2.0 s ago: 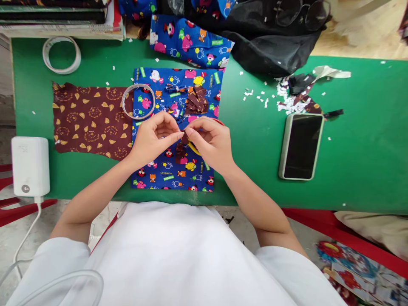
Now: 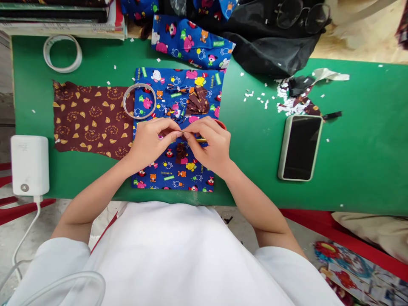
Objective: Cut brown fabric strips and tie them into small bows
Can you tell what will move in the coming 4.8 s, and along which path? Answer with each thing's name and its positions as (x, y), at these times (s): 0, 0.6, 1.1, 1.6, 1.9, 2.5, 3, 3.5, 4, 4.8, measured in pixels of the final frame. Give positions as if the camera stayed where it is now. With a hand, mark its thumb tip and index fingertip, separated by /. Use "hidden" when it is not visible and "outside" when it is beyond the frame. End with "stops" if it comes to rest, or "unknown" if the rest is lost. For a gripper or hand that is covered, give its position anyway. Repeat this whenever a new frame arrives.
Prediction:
left hand: (181, 132)/(180, 134) (179, 136)/(181, 139) (179, 138)/(182, 141) (178, 134)/(177, 140) (179, 134)/(177, 140) (182, 138)/(178, 141) stops
right hand: (187, 133)/(183, 138) (185, 137)/(181, 140) (180, 142)/(179, 141) (188, 133)/(182, 137) (189, 133)/(184, 138) (187, 137)/(187, 144) (187, 138)/(187, 144) (187, 140)/(185, 147) (188, 140)/(188, 147) (189, 132)/(187, 131)

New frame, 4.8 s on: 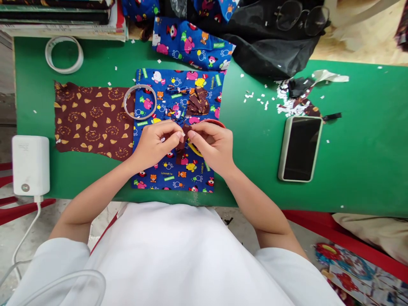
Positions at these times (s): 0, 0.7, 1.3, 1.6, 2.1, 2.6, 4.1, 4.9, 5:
left hand: (180, 134)/(181, 143) (182, 132)/(183, 140) (174, 134)/(186, 134) (180, 137)/(186, 137) (191, 143)/(189, 144) (189, 135)/(183, 140) (189, 134)/(180, 140) (188, 134)/(181, 140) (186, 135)/(181, 141)
right hand: (189, 133)/(187, 132) (197, 123)/(198, 127) (263, 101)/(258, 99) (226, 104)/(226, 113) (193, 130)/(191, 132) (193, 133)/(190, 135) (189, 140)/(184, 142) stops

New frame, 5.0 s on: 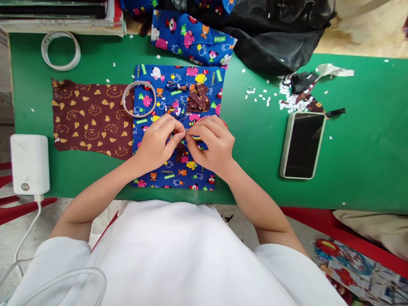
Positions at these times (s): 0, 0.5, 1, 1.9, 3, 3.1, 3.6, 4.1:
thin double-sided tape roll: (139, 99) (139, 99) (140, 98) (152, 86) (164, 93) (166, 95) (166, 97) (167, 98)
red and yellow scissors: (196, 136) (196, 136) (196, 136) (192, 132) (200, 120) (198, 120) stops
brown fabric strip: (186, 134) (185, 138) (169, 150) stops
left hand: (186, 133)/(181, 138) (181, 135)/(179, 141) (159, 114)/(154, 107) (158, 102)/(153, 83) (170, 111)/(165, 102) (171, 114)/(167, 105) (174, 115)/(171, 101) (173, 116)/(172, 106)
right hand: (187, 136)/(185, 139) (187, 138)/(188, 145) (179, 140)/(177, 140) (206, 137)/(200, 131) (196, 131)/(208, 121) (195, 130)/(205, 120) (193, 127)/(206, 126) (195, 128)/(207, 127)

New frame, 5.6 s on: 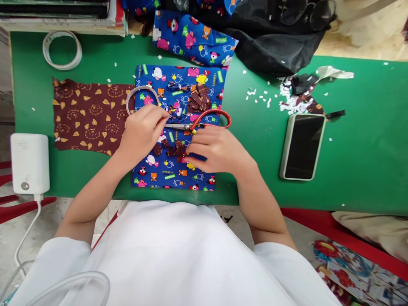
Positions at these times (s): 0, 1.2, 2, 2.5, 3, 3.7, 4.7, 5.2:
brown fabric strip: (180, 150) (203, 138) (202, 150) (194, 147) (195, 139) (189, 131) stops
left hand: (165, 117)/(166, 120) (185, 135)/(183, 123) (190, 144)/(191, 142) (190, 146)/(195, 143) (191, 135)/(188, 136) (190, 132)/(187, 131) stops
right hand: (185, 156)/(191, 151) (196, 130)/(199, 136) (196, 127)/(191, 155) (187, 157)/(192, 154) (189, 132)/(194, 135) (187, 135)/(188, 134) (187, 135)/(187, 134) (190, 133)/(190, 133)

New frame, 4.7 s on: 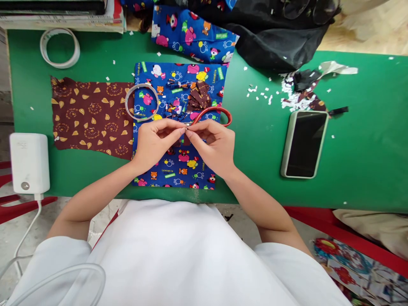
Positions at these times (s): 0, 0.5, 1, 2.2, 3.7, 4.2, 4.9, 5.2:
brown fabric strip: (187, 129) (188, 130) (188, 133) (188, 136) (187, 139) stops
left hand: (187, 130)/(187, 128) (187, 130)/(186, 130) (186, 135)/(185, 138) (184, 136)/(184, 139) (183, 137)/(180, 145) (182, 135)/(180, 141) (186, 137)/(185, 142) (186, 137)/(185, 144)
right hand: (186, 133)/(186, 132) (189, 131)/(190, 131) (189, 134)/(190, 139) (191, 134)/(187, 140) (191, 136)/(189, 143) (189, 137)/(190, 143) (193, 138)/(192, 145) (191, 140)/(193, 146)

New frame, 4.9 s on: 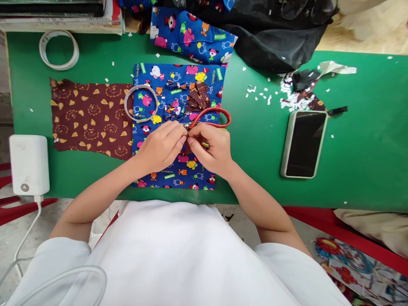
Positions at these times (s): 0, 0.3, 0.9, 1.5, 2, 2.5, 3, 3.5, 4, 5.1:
brown fabric strip: (187, 141) (187, 142) (188, 142) (187, 141) (185, 142) (187, 144) (191, 135) (189, 133) (188, 138) (189, 124)
left hand: (185, 138)/(184, 143) (185, 138)/(184, 145) (186, 140)/(183, 146) (186, 141)/(182, 145) (184, 138)/(180, 146) (183, 138)/(182, 147) (185, 136)/(183, 144) (184, 137)/(184, 145) (181, 135)/(190, 137) (188, 136)/(189, 136)
right hand: (192, 139)/(191, 146) (190, 141)/(192, 147) (191, 141)/(194, 147) (192, 142)/(193, 148) (190, 141)/(190, 147) (189, 142)/(193, 149) (195, 131)/(197, 136) (191, 136)/(192, 133) (224, 101)/(226, 108) (201, 107)/(191, 118)

